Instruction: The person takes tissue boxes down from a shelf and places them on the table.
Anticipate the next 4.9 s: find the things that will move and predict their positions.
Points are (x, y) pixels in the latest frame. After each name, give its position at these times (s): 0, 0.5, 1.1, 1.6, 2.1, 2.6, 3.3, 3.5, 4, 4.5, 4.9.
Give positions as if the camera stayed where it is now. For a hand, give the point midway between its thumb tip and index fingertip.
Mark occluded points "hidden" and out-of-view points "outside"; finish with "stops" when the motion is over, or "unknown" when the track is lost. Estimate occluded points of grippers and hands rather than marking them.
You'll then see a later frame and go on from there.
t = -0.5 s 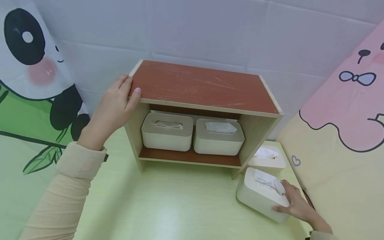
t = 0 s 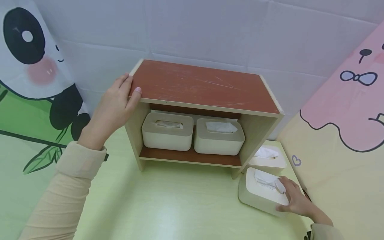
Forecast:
right hand: (271, 192) (271, 191) (272, 189) (271, 189) (271, 179) (266, 171) (245, 166) (237, 163) (223, 152) (215, 141) (214, 132)

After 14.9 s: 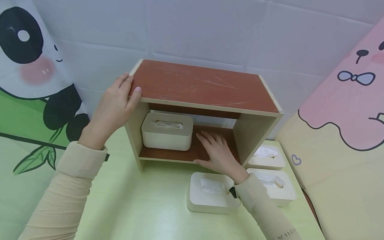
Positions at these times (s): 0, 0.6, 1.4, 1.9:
right hand: (191, 147) (184, 131) (171, 126) (170, 127)

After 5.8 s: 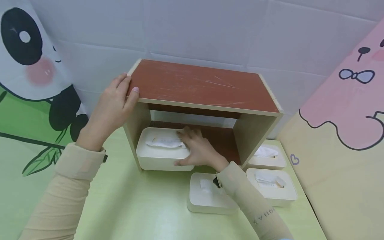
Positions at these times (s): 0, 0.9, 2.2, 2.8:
cream tissue box: (166, 149) (154, 166) (150, 192) (149, 186)
right hand: (171, 148) (159, 166) (153, 191) (151, 186)

